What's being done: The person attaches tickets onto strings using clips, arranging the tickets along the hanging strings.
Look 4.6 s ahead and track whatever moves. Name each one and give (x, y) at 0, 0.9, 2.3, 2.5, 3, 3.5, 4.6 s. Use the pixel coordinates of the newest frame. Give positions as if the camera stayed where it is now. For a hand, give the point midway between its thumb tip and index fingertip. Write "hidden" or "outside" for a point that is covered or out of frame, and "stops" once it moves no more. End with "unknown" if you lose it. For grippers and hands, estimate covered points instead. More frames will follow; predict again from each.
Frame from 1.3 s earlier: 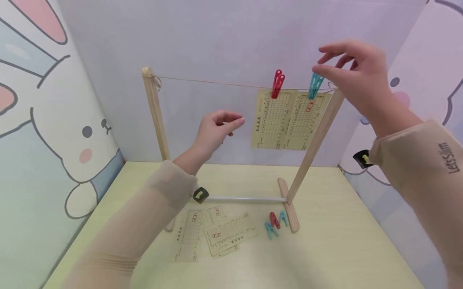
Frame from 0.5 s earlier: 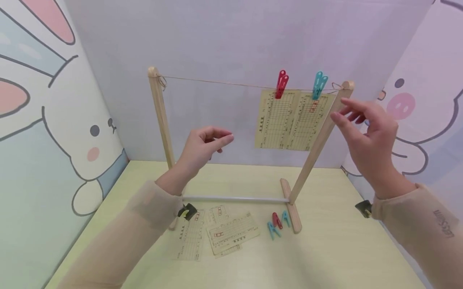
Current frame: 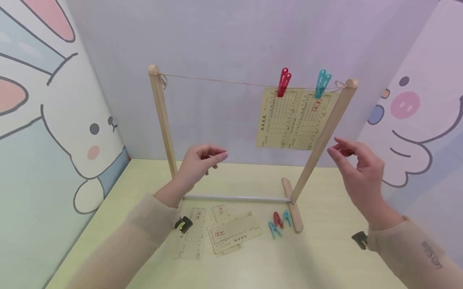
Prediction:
left hand: (226, 155) (224, 178) (220, 200) (220, 203) (221, 213) (222, 222) (222, 229)
right hand: (337, 146) (325, 183) (302, 212) (295, 217) (285, 230) (279, 236) (274, 238)

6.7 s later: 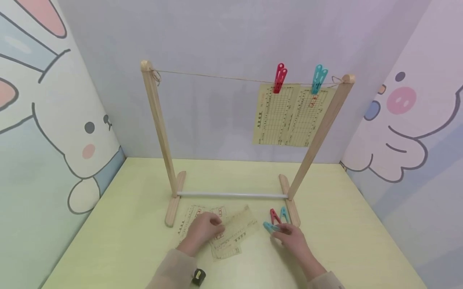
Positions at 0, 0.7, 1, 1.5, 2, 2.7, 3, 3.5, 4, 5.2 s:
yellow paper ticket: (234, 228) (231, 216) (233, 207) (232, 193) (237, 175) (239, 156) (240, 149) (243, 139) (245, 128) (243, 116)
light blue clip: (271, 228) (272, 220) (273, 211) (279, 197) (283, 180) (287, 150) (287, 138) (287, 121) (289, 98) (270, 66)
left hand: (222, 230) (219, 217) (219, 209) (217, 199) (219, 182) (222, 164) (224, 159) (229, 149) (231, 141) (231, 129)
right hand: (276, 233) (279, 224) (282, 214) (288, 200) (293, 180) (297, 150) (298, 138) (298, 118) (301, 93) (279, 56)

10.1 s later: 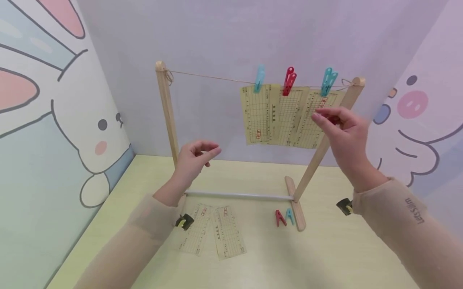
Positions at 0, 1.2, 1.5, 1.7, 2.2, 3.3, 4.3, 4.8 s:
left hand: (219, 149) (214, 173) (214, 177) (214, 181) (214, 187) (215, 200) (220, 222) (222, 232)
right hand: (317, 112) (309, 163) (308, 174) (307, 179) (303, 189) (290, 206) (286, 217) (283, 219)

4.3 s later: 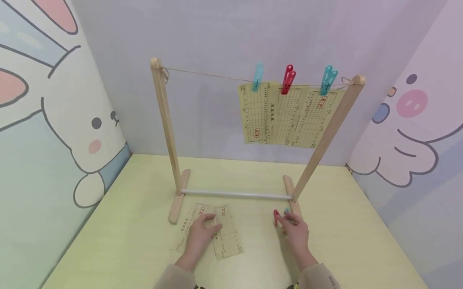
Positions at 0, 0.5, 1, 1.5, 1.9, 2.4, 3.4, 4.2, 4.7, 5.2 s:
yellow paper ticket: (227, 231) (227, 233) (224, 235) (221, 233) (220, 233) (221, 234) (225, 233) (226, 221) (226, 211) (227, 205)
red clip: (277, 217) (277, 217) (277, 216) (277, 216) (276, 216) (275, 217) (270, 211) (271, 206) (277, 197) (279, 190)
left hand: (217, 223) (220, 233) (216, 233) (216, 233) (212, 233) (212, 236) (213, 237) (216, 223) (215, 214) (214, 209)
right hand: (284, 217) (281, 219) (278, 221) (280, 219) (278, 222) (277, 225) (276, 216) (276, 208) (283, 199) (287, 191)

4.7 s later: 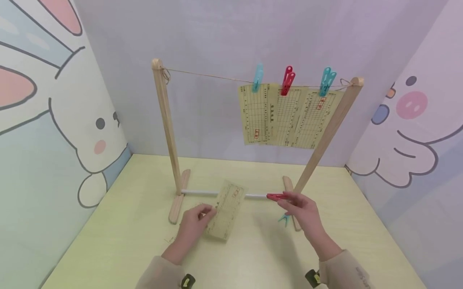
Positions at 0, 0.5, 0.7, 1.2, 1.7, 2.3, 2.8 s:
yellow paper ticket: (226, 210) (227, 204) (227, 202) (228, 196) (229, 193) (230, 185) (230, 177)
red clip: (276, 197) (278, 190) (279, 187) (281, 180) (281, 176) (280, 165) (279, 156)
left hand: (215, 214) (214, 209) (214, 207) (215, 201) (215, 198) (214, 190) (213, 183)
right hand: (283, 199) (286, 191) (287, 187) (289, 179) (289, 176) (287, 164) (287, 153)

